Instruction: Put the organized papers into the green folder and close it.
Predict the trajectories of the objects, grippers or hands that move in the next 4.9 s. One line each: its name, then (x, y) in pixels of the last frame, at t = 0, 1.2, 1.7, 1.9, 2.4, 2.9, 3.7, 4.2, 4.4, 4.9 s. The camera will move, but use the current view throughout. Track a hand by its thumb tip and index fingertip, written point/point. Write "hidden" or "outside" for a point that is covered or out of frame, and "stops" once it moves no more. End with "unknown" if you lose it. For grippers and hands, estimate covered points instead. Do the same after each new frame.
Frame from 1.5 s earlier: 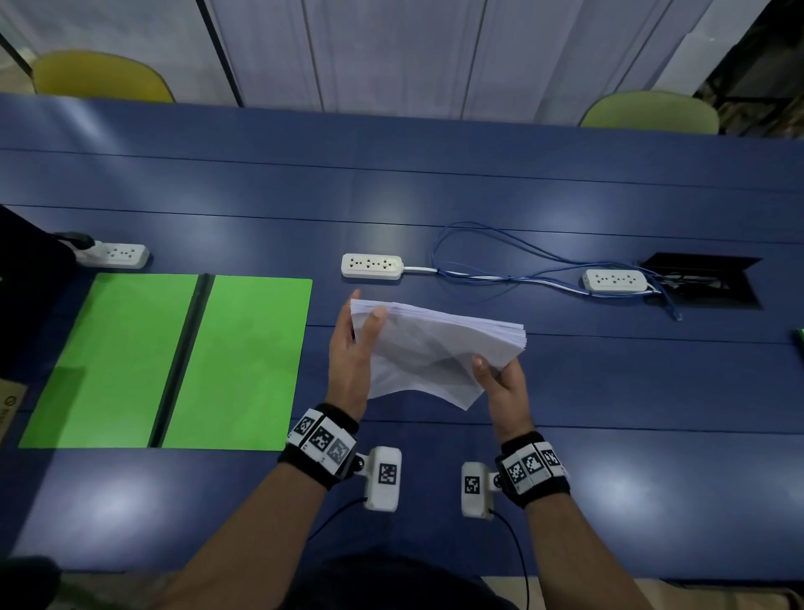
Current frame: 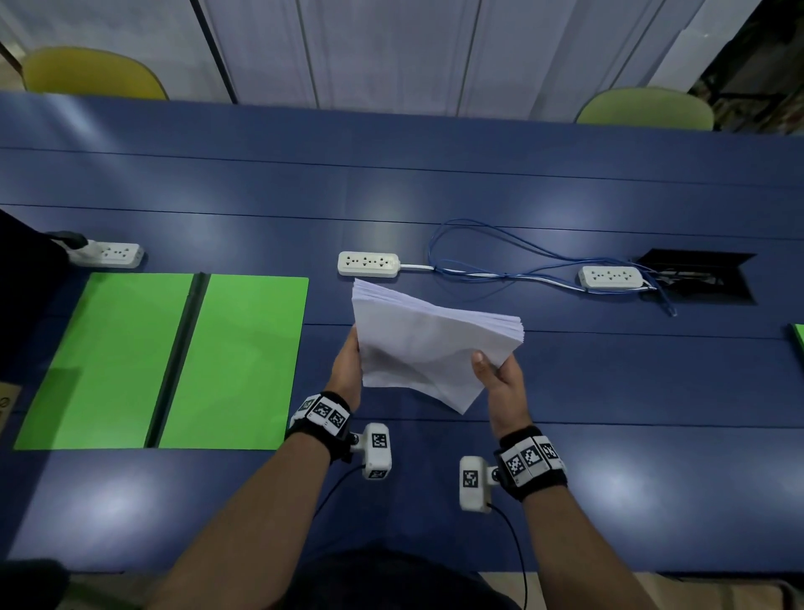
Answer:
left hand: (365, 321)/(385, 324) (394, 352)/(392, 326) (394, 353)/(393, 332) (391, 348)/(394, 342) (389, 370)/(387, 357) (380, 378)/(379, 348) (387, 377)/(385, 349) (388, 364)/(386, 341) (392, 357)/(392, 336) (395, 362)/(391, 351)
right hand: (477, 355)/(478, 336) (475, 350)/(486, 332) (474, 358)/(477, 340) (474, 359)/(471, 359) (468, 369)/(463, 361) (464, 374)/(470, 350) (460, 366)/(463, 347) (462, 366)/(459, 348) (463, 364)/(463, 349) (457, 372)/(455, 359)

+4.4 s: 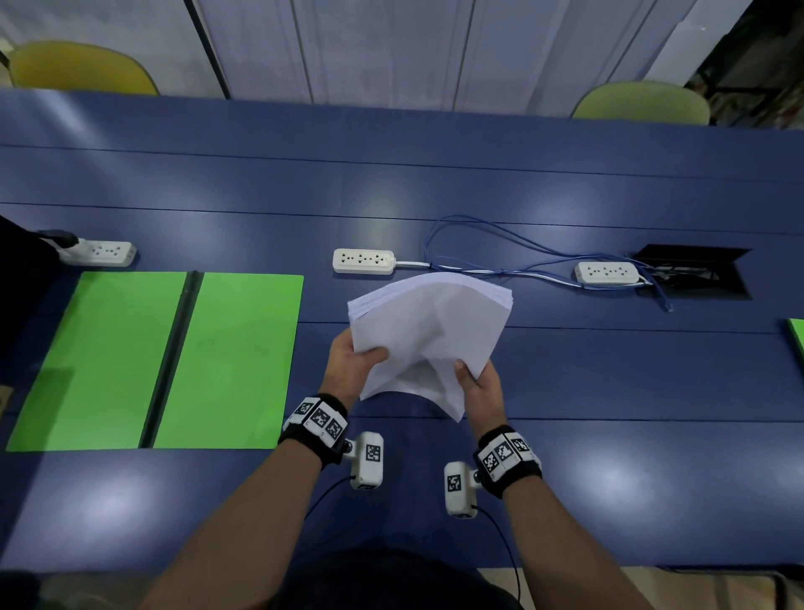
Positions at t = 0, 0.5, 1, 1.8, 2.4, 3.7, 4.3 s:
stack of white papers: (427, 340) (420, 342) (378, 377) (397, 404) (338, 399) (335, 406) hidden
green folder with black spine: (171, 360) (171, 360) (171, 360) (209, 369) (270, 409) (259, 411) (341, 410)
left hand: (388, 355)/(387, 334) (390, 360)/(386, 349) (353, 370)/(354, 362) (187, 418)/(194, 386) (256, 462)/(261, 425) (154, 426)/(193, 431) (291, 456)/(271, 454)
right hand: (459, 362)/(459, 347) (453, 369)/(451, 357) (412, 399)/(413, 379) (428, 425)/(428, 413) (367, 413)/(369, 399) (404, 404)/(398, 409) (401, 417)/(393, 423)

